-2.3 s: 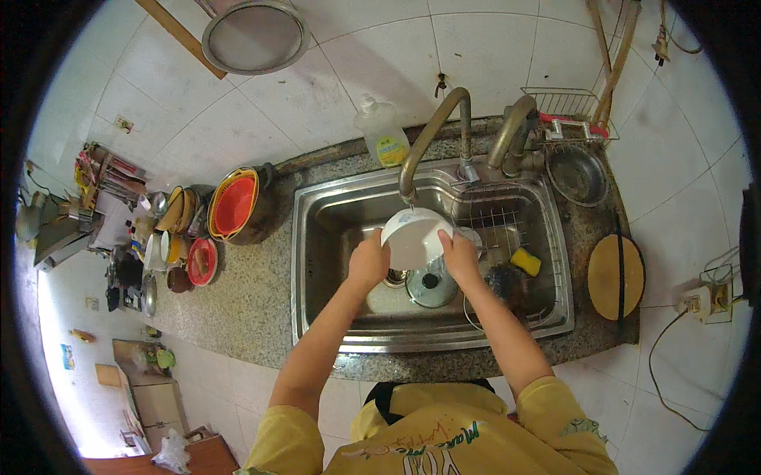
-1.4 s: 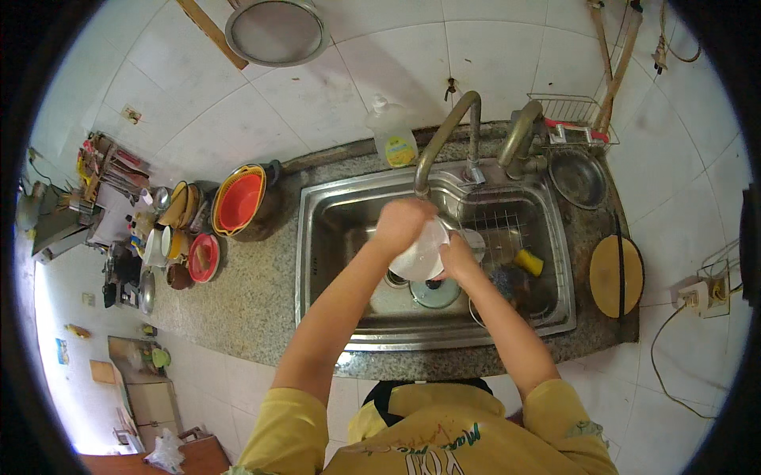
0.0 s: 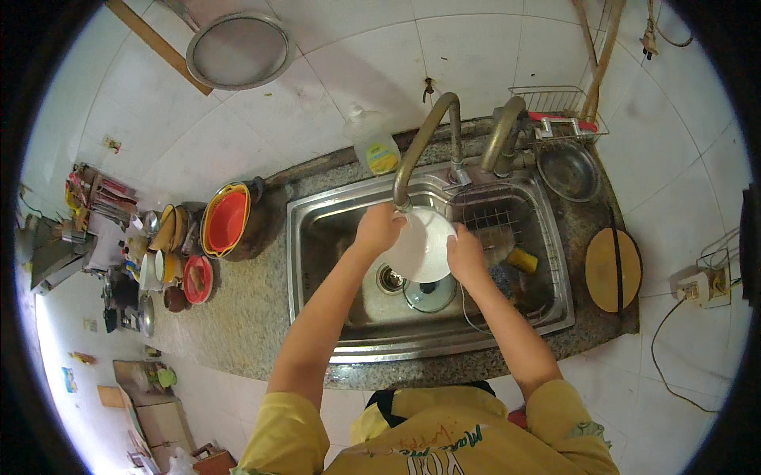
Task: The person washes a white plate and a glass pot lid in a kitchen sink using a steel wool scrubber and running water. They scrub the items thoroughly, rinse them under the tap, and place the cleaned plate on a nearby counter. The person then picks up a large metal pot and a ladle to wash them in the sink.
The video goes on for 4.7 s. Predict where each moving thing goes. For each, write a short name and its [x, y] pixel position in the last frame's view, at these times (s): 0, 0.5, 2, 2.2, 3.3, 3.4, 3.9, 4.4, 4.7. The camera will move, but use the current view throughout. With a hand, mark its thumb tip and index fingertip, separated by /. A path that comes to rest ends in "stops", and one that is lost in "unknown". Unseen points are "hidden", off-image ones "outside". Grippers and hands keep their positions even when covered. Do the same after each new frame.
white ceramic bowl: [420, 243] [417, 244] [434, 228] [423, 239] [424, 240] [419, 239] [430, 223] [440, 207] [439, 220]
left hand: [399, 220]/[401, 215] [408, 219]/[407, 213] [410, 253]/[404, 219] [405, 254]/[408, 221] [409, 258]/[394, 223] [394, 253]/[387, 220] [424, 235]/[424, 230] [416, 233]/[413, 208] [426, 252]/[411, 213]
right hand: [452, 240]/[453, 228] [445, 235]/[445, 224] [442, 244]/[441, 237] [436, 236]/[431, 221] [439, 220]/[441, 211] [437, 218]/[439, 209] [429, 235]/[425, 215] [450, 227]/[446, 220] [451, 210]/[450, 204]

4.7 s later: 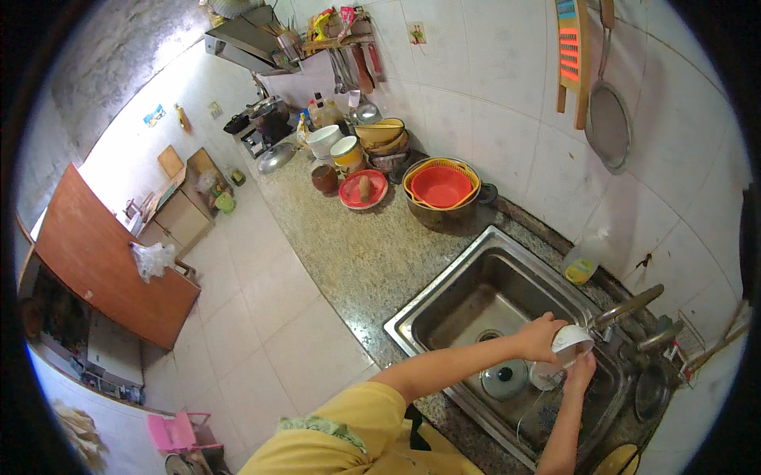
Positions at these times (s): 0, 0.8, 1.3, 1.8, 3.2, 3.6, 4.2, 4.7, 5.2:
white ceramic bowl: [571, 344] [566, 341] [555, 338] [551, 340] [543, 342] [540, 342] [540, 341] [561, 341] [551, 358]
left hand: [551, 357]/[566, 324] [556, 344]/[561, 322] [548, 343]/[553, 321] [536, 348]/[539, 323] [527, 353]/[531, 323] [523, 353]/[528, 324] [523, 348]/[534, 315] [550, 356]/[567, 320] [573, 330]/[575, 334]
right hand: [579, 345]/[580, 341] [558, 355]/[560, 349] [563, 345]/[564, 351] [565, 348]/[569, 345] [561, 344]/[568, 345] [560, 344]/[565, 347] [557, 345]/[560, 349] [563, 343]/[563, 338] [549, 352]/[540, 344]

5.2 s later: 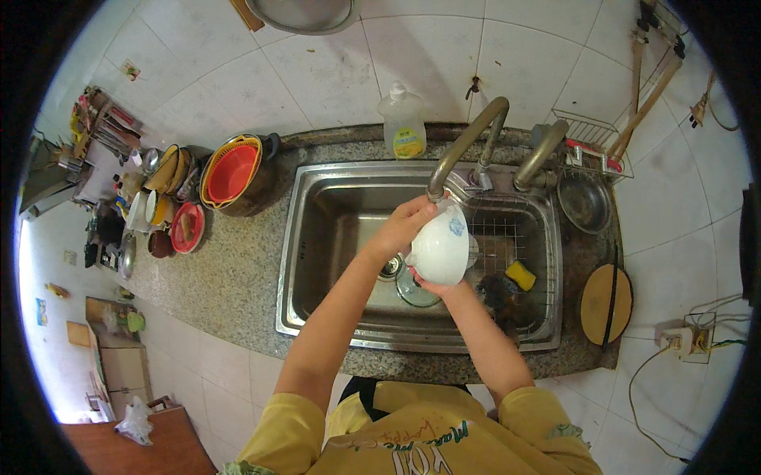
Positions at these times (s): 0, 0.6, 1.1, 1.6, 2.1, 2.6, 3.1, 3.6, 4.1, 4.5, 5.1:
white ceramic bowl: [440, 245] [440, 223] [400, 216] [343, 259] [288, 271] [127, 210] [144, 212] [146, 215] [135, 211] stops
glass pot lid with black knob: [420, 284] [420, 280] [421, 278] [424, 283] [427, 221] [457, 223] [444, 226] [440, 237] [431, 229] [437, 226] [427, 231]
left hand: [434, 207]/[444, 206] [422, 246]/[421, 220] [372, 243]/[378, 201] [327, 287]/[323, 250] [281, 296]/[278, 281] [129, 226]/[131, 229] [133, 219]/[136, 220] [141, 234]/[142, 232] [132, 234]/[137, 230] [355, 256]/[369, 253] [405, 251]/[412, 241]
right hand: [437, 238]/[421, 237] [468, 213]/[465, 197] [424, 272]/[423, 271] [420, 283]/[421, 273] [444, 217]/[436, 219] [475, 232]/[464, 227] [468, 233]/[456, 231] [460, 249]/[457, 246] [460, 226]/[456, 222] [438, 239]/[439, 219] [485, 293]/[486, 278]

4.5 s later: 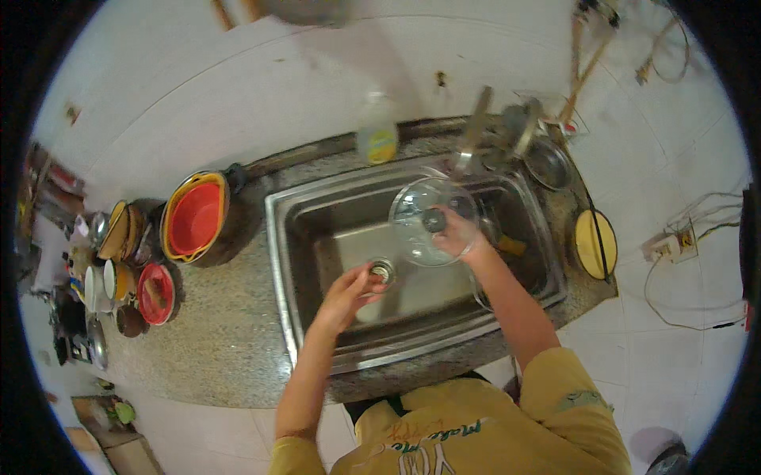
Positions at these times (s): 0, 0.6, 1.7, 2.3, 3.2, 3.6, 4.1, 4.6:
glass pot lid with black knob: [434, 221] [422, 230] [442, 238] [442, 237] [434, 232] [436, 228] [432, 235] [430, 240]
steel wool scrubber: hidden [488, 269] [456, 236] [414, 222] [412, 220] [406, 231] [412, 214] [429, 231]
left hand: [364, 272]/[371, 266] [408, 254]/[410, 243] [449, 255]/[438, 230] [422, 236]/[417, 213] [419, 227]/[413, 210] [416, 243]/[411, 226] [417, 227]/[410, 201] [414, 225]/[408, 201]
right hand: [432, 235]/[427, 215] [482, 274]/[478, 260] [468, 258]/[462, 218] [465, 257]/[456, 215] [469, 221]/[450, 212] [466, 218]/[450, 208] [451, 235]/[442, 212] [448, 239]/[438, 225]

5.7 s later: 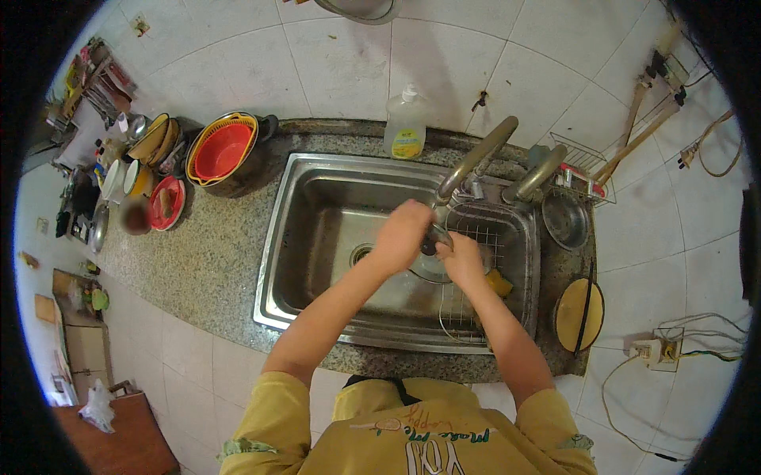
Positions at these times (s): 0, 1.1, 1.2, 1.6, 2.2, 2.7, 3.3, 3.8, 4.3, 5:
glass pot lid with black knob: [429, 245] [434, 211] [432, 212] [422, 232] [421, 240] [427, 251] [418, 253] [425, 250] [426, 245] [435, 223]
steel wool scrubber: [427, 235] [432, 259] [432, 261] [379, 239] [393, 234] [400, 229] [409, 222] [439, 220] [424, 212] [404, 235]
left hand: [415, 228]/[428, 215] [416, 251]/[417, 249] [418, 251]/[417, 248] [376, 247]/[377, 233] [399, 230]/[402, 208] [425, 236]/[443, 229] [415, 232]/[436, 224] [422, 235]/[436, 224] [424, 225]/[436, 214] [406, 238]/[408, 221]
right hand: [440, 244]/[439, 240] [454, 224]/[450, 215] [452, 227]/[446, 220] [462, 220]/[442, 222] [464, 218]/[443, 224] [467, 213]/[445, 230] [466, 212]/[437, 234] [462, 210]/[436, 233] [468, 206]/[441, 229] [480, 209]/[455, 214]

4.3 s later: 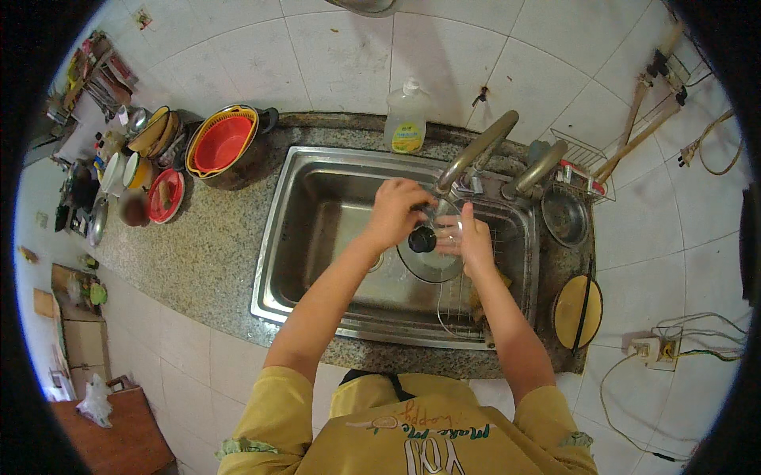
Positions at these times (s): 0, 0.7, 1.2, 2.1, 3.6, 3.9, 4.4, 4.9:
glass pot lid with black knob: [426, 239] [435, 217] [426, 236] [434, 244] [429, 227] [420, 238] [433, 219] [430, 227]
steel wool scrubber: [424, 205] [403, 229] [418, 200] [424, 206] [396, 228] [440, 221] [402, 245] [410, 235]
left hand: [424, 218]/[436, 207] [406, 232]/[408, 215] [422, 210]/[432, 196] [425, 211]/[429, 199] [401, 232]/[403, 219] [434, 220]/[440, 209] [412, 233]/[409, 220] [415, 219]/[413, 208]
right hand: [468, 201]/[440, 223] [480, 204]/[455, 209] [478, 201]/[445, 219] [464, 200]/[440, 229] [471, 213]/[450, 219] [459, 209]/[438, 221] [483, 206]/[455, 213] [477, 204]/[450, 216]

